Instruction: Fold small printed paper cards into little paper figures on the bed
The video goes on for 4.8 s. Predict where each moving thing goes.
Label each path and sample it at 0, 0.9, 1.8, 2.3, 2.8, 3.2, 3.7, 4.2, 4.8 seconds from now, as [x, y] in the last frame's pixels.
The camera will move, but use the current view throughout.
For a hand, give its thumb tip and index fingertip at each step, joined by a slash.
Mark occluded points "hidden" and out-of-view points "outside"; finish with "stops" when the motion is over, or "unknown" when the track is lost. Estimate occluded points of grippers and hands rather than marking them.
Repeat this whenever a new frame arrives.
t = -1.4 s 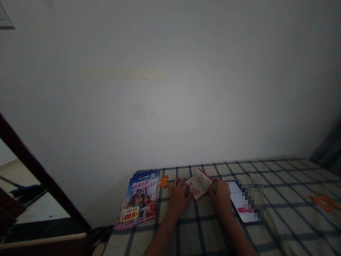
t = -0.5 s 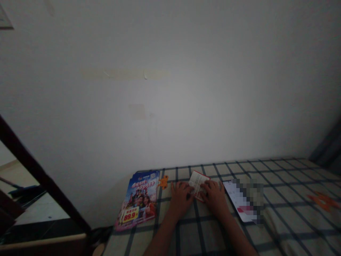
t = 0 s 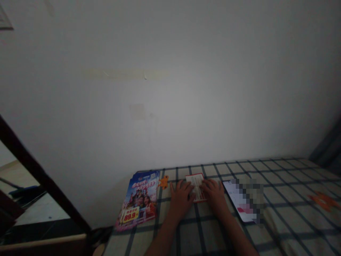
right hand: [206, 192]/[200, 187] [203, 199]/[198, 191] [202, 191]/[199, 187] [202, 194]/[196, 189] [200, 195]/[195, 190] [201, 195]/[194, 190] [203, 198]/[195, 192] [203, 200]/[196, 196] [202, 201]/[196, 198]

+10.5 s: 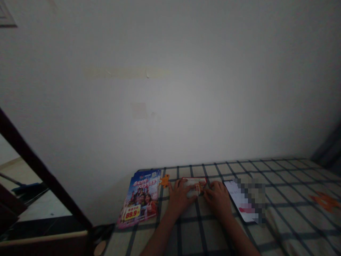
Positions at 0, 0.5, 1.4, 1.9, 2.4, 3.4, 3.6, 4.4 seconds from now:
right hand: [207, 192]/[205, 192] [206, 191]/[204, 190] [211, 187]/[209, 185] [209, 188]/[207, 187] [208, 189]/[208, 189] [200, 203]/[206, 189] [202, 198]/[207, 186] [206, 193]/[204, 192]

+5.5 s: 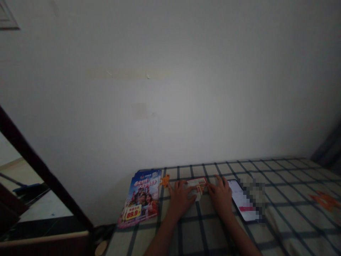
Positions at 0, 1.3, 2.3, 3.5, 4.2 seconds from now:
right hand: [210, 187]/[208, 184] [206, 191]/[205, 186] [206, 196]/[205, 187] [207, 189]/[207, 188] [209, 186]/[208, 184]

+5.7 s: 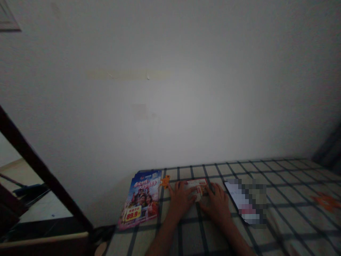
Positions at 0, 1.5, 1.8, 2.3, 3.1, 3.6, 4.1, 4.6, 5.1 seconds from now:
left hand: [196, 196]/[196, 188] [197, 197]/[197, 188] [198, 202]/[196, 186] [197, 201]/[195, 193] [195, 196]/[193, 197] [193, 195]/[194, 196] [192, 192]/[192, 186] [194, 193]/[194, 190] [194, 193]/[193, 191]
right hand: [203, 202]/[206, 187] [209, 189]/[207, 185] [208, 189]/[208, 183] [205, 194]/[198, 188] [203, 200]/[199, 195] [201, 199]/[199, 199] [201, 198]/[198, 192] [202, 198]/[198, 195] [201, 199]/[198, 197]

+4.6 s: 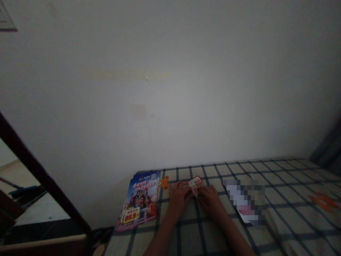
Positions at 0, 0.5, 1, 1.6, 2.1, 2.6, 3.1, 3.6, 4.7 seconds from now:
red and white printed paper card: [194, 186] [194, 186] [194, 186] [194, 186] [195, 190] [197, 194] [197, 199] stops
right hand: [201, 199]/[197, 196] [200, 200]/[197, 198] [201, 200]/[198, 198] [203, 197]/[198, 195] [201, 195]/[200, 193] [202, 194]/[199, 190] [205, 193]/[199, 188] [205, 195]/[197, 189] [200, 197]/[196, 195]

